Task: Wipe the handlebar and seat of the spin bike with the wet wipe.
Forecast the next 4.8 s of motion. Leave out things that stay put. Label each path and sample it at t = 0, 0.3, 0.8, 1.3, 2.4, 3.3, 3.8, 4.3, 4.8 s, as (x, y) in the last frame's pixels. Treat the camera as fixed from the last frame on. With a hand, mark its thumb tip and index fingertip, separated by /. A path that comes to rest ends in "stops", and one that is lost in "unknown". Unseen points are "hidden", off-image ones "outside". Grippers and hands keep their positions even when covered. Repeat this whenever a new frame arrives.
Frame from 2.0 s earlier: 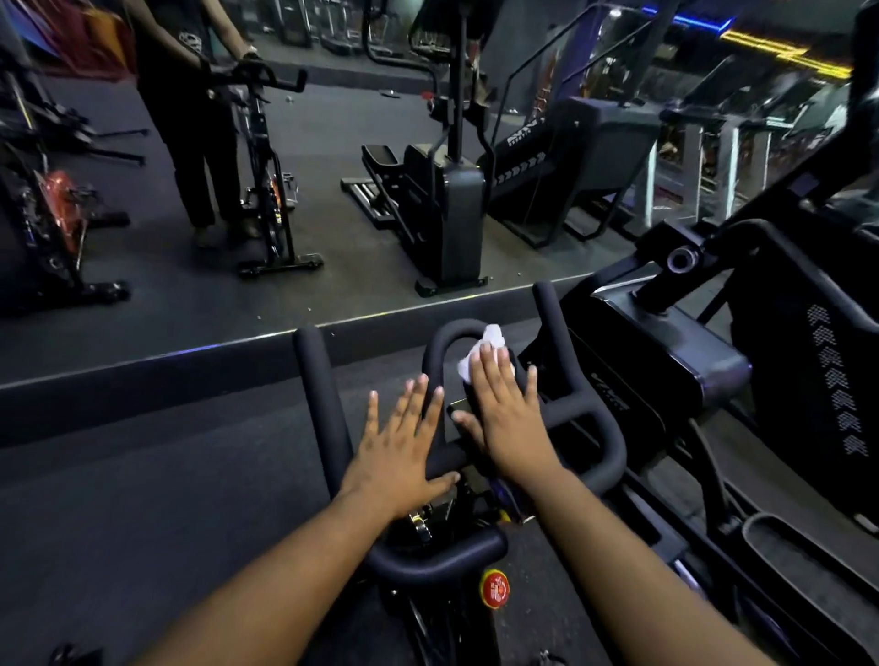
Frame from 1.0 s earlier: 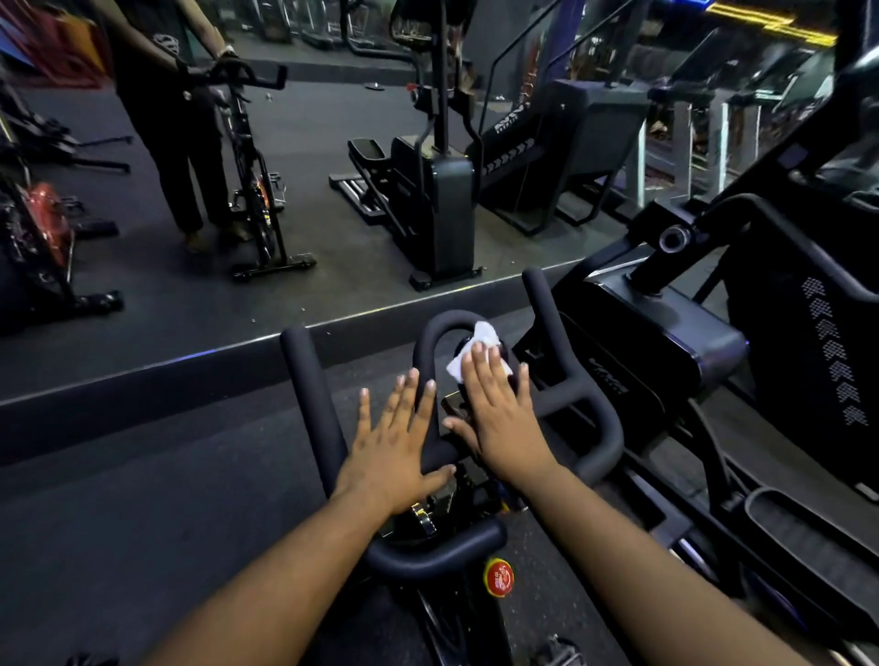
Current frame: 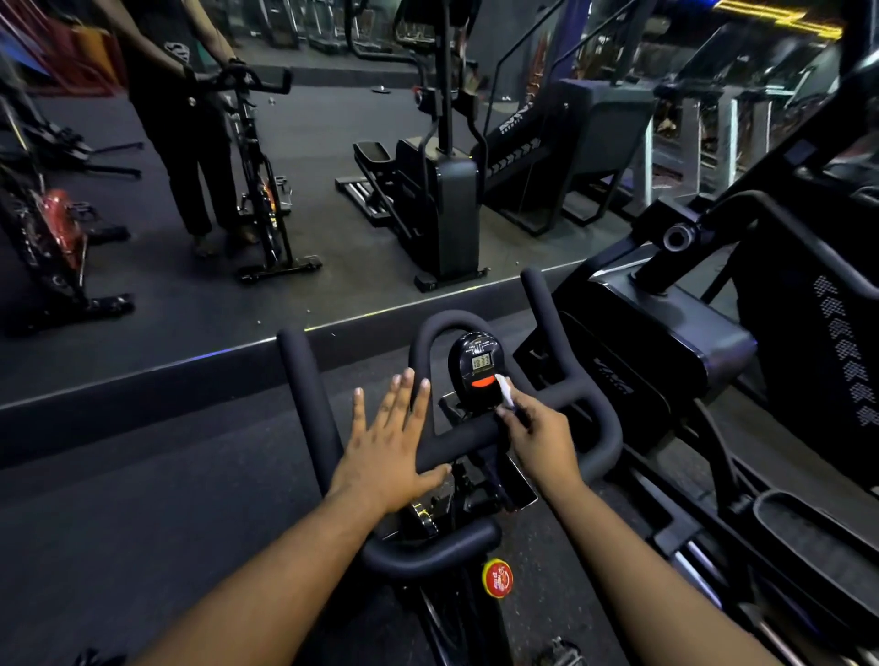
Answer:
white wet wipe: (505, 393) (435, 375) (450, 444) (472, 432) (529, 349) (454, 435) (507, 438) (515, 468) (600, 428)
left hand: (450, 461)/(416, 379) (450, 463)/(391, 375) (440, 472)/(402, 389) (443, 469)/(402, 387) (442, 470)/(407, 387) (436, 485)/(425, 399) (440, 485)/(436, 408) (442, 506)/(452, 428) (524, 496)/(530, 428)
right hand: (501, 412)/(499, 376) (455, 417)/(435, 375) (480, 481)/(458, 461) (502, 464)/(483, 441) (547, 365)/(529, 347) (478, 479)/(459, 453) (512, 503)/(496, 458) (526, 505)/(508, 462) (615, 467)/(590, 432)

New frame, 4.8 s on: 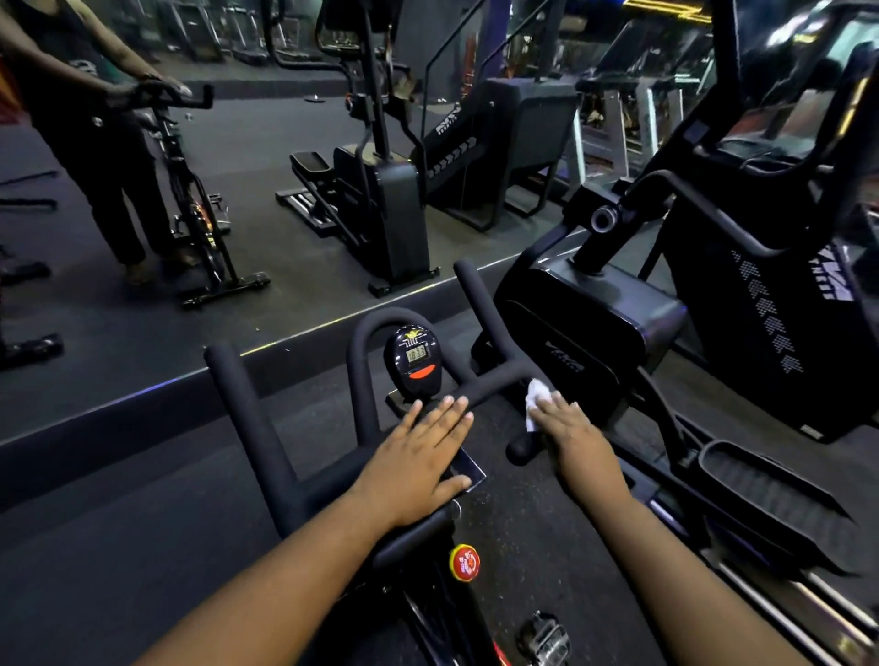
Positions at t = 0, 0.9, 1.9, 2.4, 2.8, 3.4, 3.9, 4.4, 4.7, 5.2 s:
white wet wipe: (537, 402) (506, 362) outside outside hidden hidden hidden hidden hidden hidden
left hand: (469, 475)/(468, 411) (494, 464)/(472, 394) outside outside unknown
right hand: (554, 437)/(528, 407) (517, 391)/(491, 369) outside outside unknown

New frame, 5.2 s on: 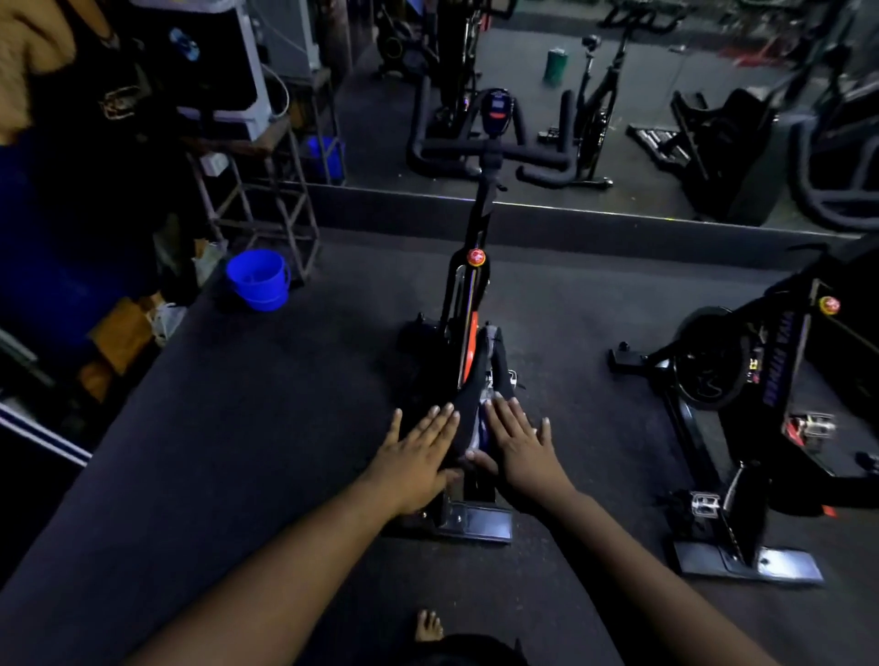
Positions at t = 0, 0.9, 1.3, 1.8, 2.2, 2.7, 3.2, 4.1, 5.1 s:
white wet wipe: (486, 408) (484, 405) (454, 428) (507, 412) (510, 401) (497, 329) (475, 396) (487, 391) (529, 444)
left hand: (460, 469)/(452, 411) (456, 462)/(454, 373) (416, 450)/(454, 376) (443, 384)/(481, 328) (452, 372)/(495, 326) (451, 338)/(495, 299) (447, 352)/(503, 332) stops
right hand: (470, 448)/(489, 397) (449, 445)/(487, 390) (395, 481)/(456, 440) (449, 405)/(532, 407) (457, 391)/(537, 402) (460, 336)/(505, 316) (436, 370)/(490, 396) (433, 395)/(486, 381) (509, 396)/(538, 467)

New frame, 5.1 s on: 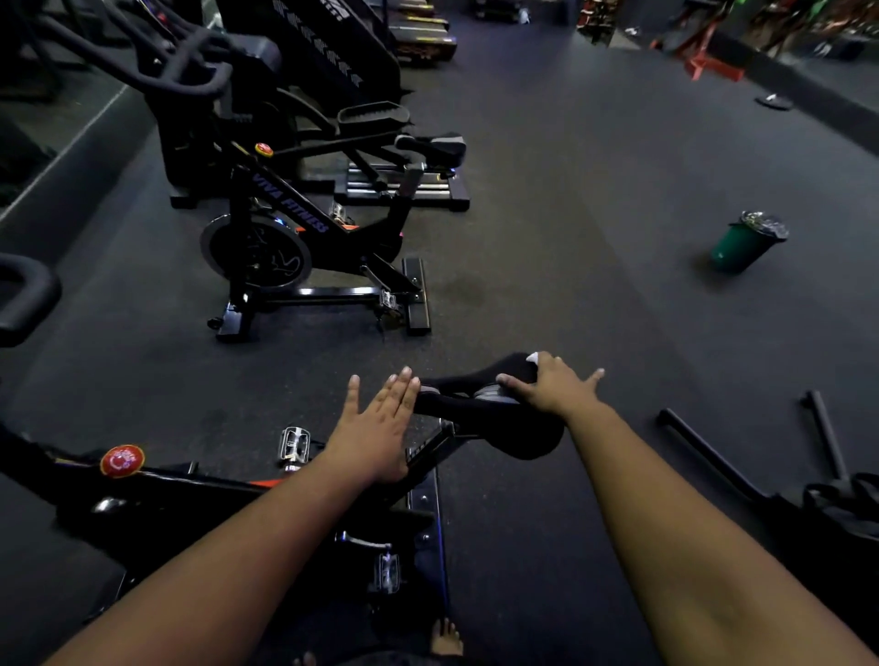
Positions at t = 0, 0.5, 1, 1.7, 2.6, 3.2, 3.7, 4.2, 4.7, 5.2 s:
white wet wipe: (533, 360) (496, 355) (545, 406) (533, 382) (448, 376) (342, 477) (332, 511) (360, 481) (361, 484) (369, 474)
left hand: (416, 457)/(412, 374) (422, 463)/(410, 375) (412, 460)/(411, 375) (414, 458)/(411, 374) (390, 452)/(405, 375) (347, 452)/(364, 461) (321, 516)/(331, 507) (358, 490)/(359, 478) (364, 512)/(352, 480) (352, 516)/(346, 475)
right hand: (499, 371)/(530, 361) (439, 394)/(462, 368) (502, 457)/(524, 406) (480, 425)/(521, 365) (407, 415)/(429, 362) (347, 498)/(338, 444) (332, 503)/(339, 480) (362, 474)/(365, 465) (369, 489)/(367, 478) (371, 499)/(359, 478)

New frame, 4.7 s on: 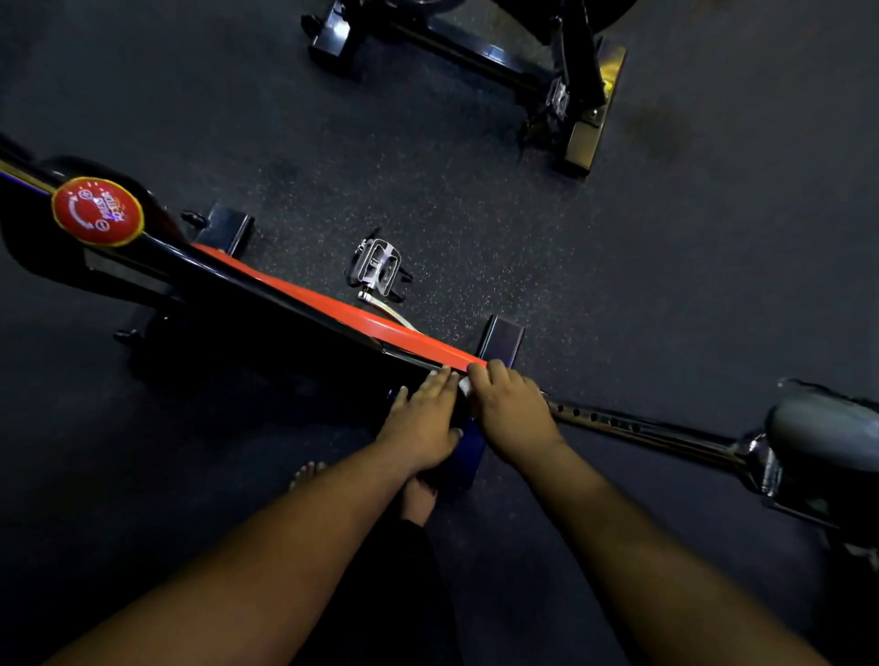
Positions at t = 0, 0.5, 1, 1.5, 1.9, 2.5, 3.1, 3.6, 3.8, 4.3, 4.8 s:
white wet wipe: (467, 386) (483, 378) (479, 387) (480, 395) (490, 398) (332, 429) outside (74, 232) (74, 224) (72, 238) (82, 200)
left hand: (458, 427)/(454, 370) (437, 419)/(448, 359) (404, 391)/(392, 337) (394, 388)/(386, 334) (368, 377)/(352, 317) (241, 463)/(192, 330) unknown
right hand: (477, 401)/(478, 383) (474, 414)/(466, 376) (474, 418)/(476, 381) (489, 408)/(490, 367) (501, 450)/(477, 417) (331, 414)/(331, 431) (3, 197)/(28, 235) (106, 282)/(73, 212) (61, 241)/(98, 207) (109, 261)/(76, 207) (142, 280)/(55, 186)

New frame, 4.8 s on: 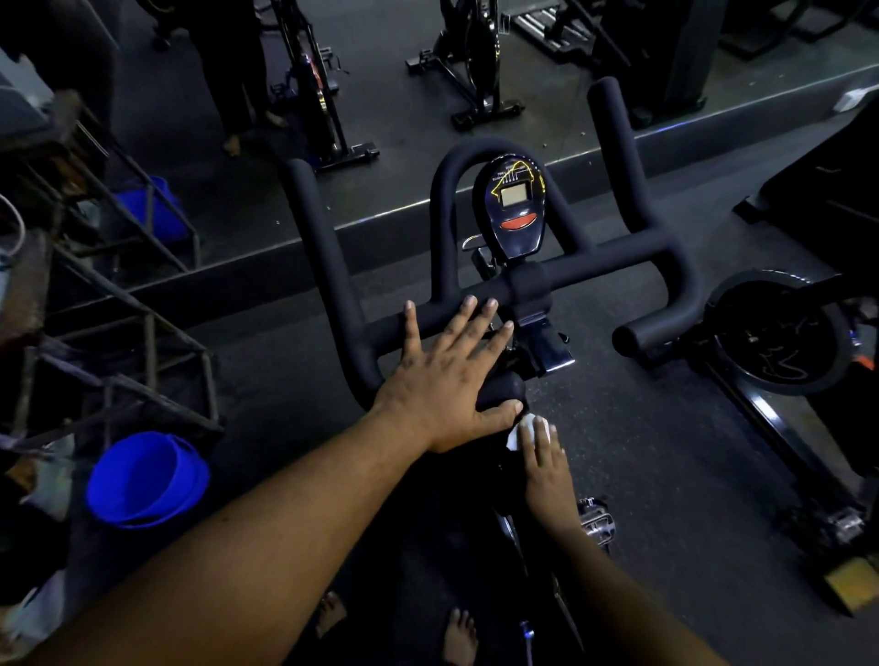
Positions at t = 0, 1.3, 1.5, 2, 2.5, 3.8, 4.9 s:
white wet wipe: (526, 431) (577, 401) (469, 373) (469, 387) hidden (475, 387) (287, 160)
left hand: (519, 402)/(506, 316) (491, 391)/(474, 308) (419, 384)/(404, 300) (392, 387)/(387, 304) (397, 386)/(389, 304) (358, 370)/(391, 297) (283, 234)/(278, 141)
right hand: (513, 473)/(525, 423) (561, 442)/(565, 397) (464, 428)/(472, 365) (408, 416)/(437, 385) (405, 422)/(470, 394) (381, 432)/(454, 387) (299, 213)/(285, 157)

